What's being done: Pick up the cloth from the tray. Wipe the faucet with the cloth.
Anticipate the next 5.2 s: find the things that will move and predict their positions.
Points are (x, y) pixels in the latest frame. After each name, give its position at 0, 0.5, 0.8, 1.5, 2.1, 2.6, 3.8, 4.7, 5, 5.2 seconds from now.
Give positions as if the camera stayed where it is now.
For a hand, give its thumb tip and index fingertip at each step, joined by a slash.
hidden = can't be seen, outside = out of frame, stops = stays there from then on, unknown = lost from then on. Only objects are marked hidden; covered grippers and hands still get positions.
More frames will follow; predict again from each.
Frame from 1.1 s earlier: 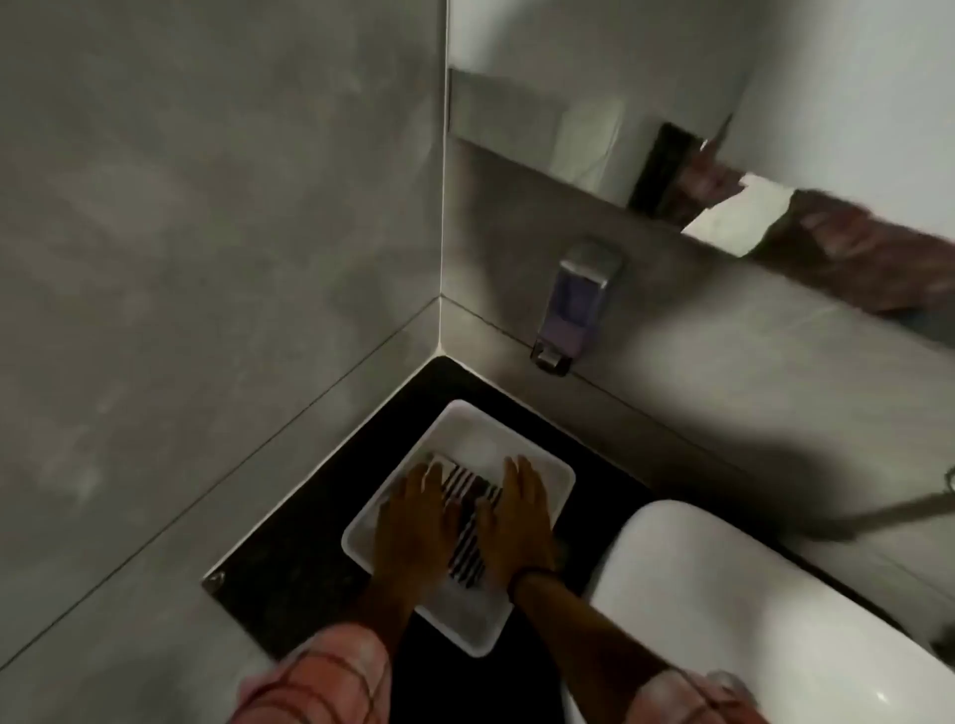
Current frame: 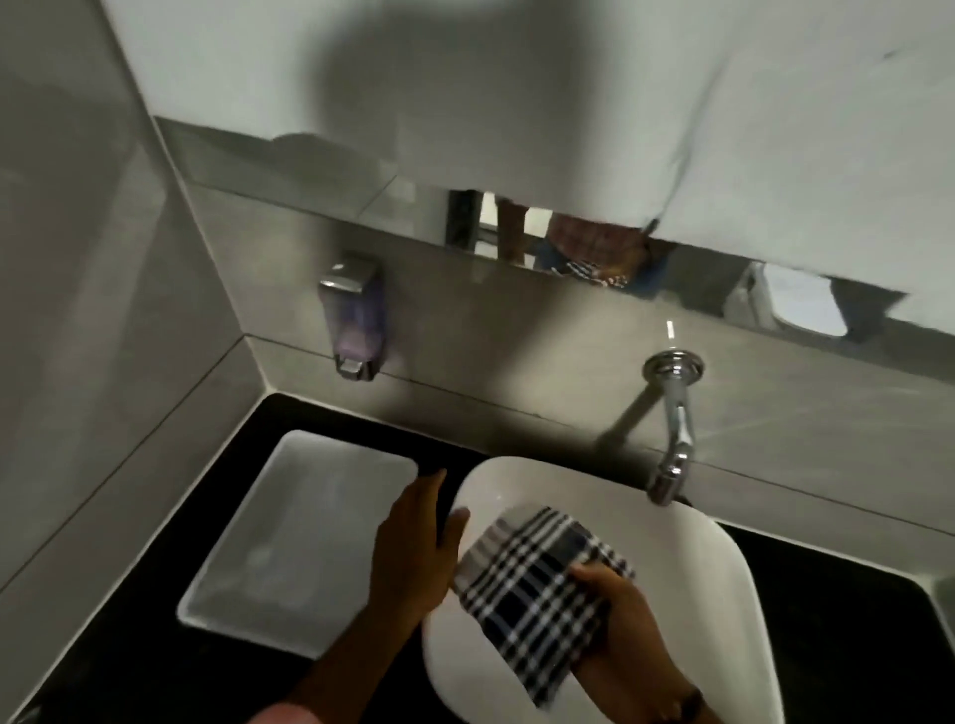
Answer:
black and white checked cloth: (537, 597) (852, 408) (688, 374) (683, 418) (688, 380) (661, 373) (648, 410) (681, 380) (688, 407) (666, 393)
left hand: (462, 510)/(440, 473) (506, 575)/(460, 498) (511, 567)/(461, 493) (520, 563)/(473, 490) (519, 563)/(469, 502) (520, 573)/(460, 495) (527, 574)/(486, 489) (521, 573)/(466, 513) stops
right hand: (563, 575)/(541, 555) (817, 411)/(804, 391) (638, 406)/(669, 357) (722, 369)/(660, 387) (653, 421)/(687, 373) (622, 438)/(637, 414) (692, 378)/(640, 373) (650, 411)/(689, 374) (649, 440)/(703, 400) (644, 414)/(671, 400)

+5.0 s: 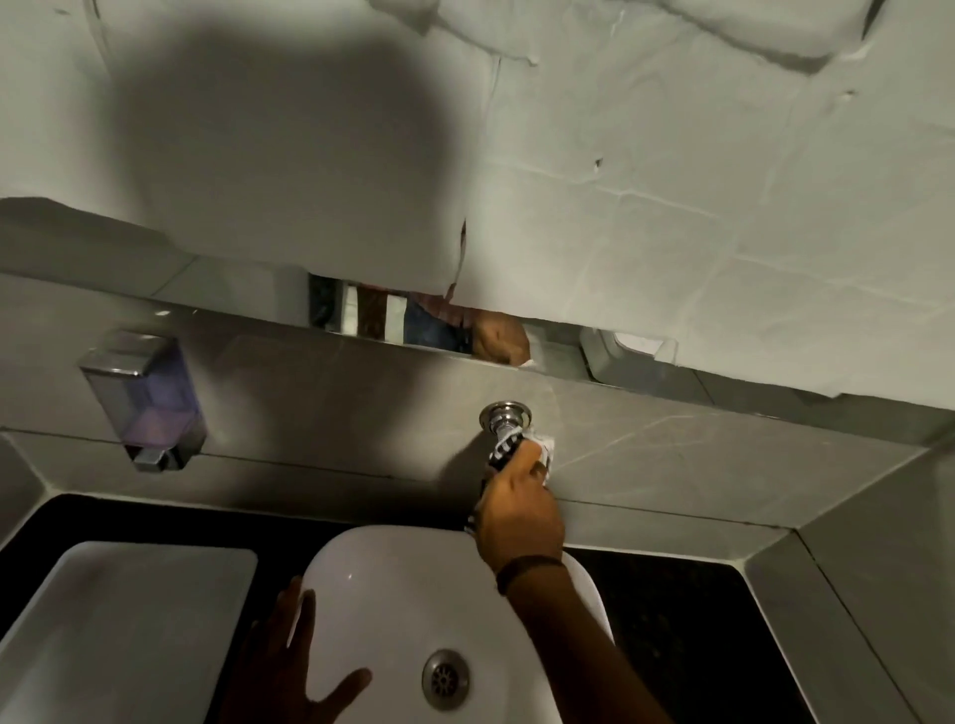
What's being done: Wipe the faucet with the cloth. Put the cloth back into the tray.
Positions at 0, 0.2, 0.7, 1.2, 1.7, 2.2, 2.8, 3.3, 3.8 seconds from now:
black and white checked cloth: (512, 455) (496, 443) (490, 463) (494, 510) (488, 471) (495, 532) outside (142, 707) (116, 688)
left hand: (367, 671)/(313, 608) (367, 672)/(313, 605) (369, 674)/(316, 606) (369, 665)/(320, 600) (368, 673)/(315, 597) (369, 669)/(314, 592) (323, 684)/(343, 705) (67, 705)/(58, 684) (68, 715)/(101, 615)
right hand: (483, 492)/(526, 446) (479, 466)/(504, 447) (480, 445)/(496, 444) (510, 507)/(512, 489) (508, 430)/(512, 449) (487, 541)/(510, 516) (466, 620)/(336, 666) (216, 672)/(236, 638) (150, 663)/(175, 625)

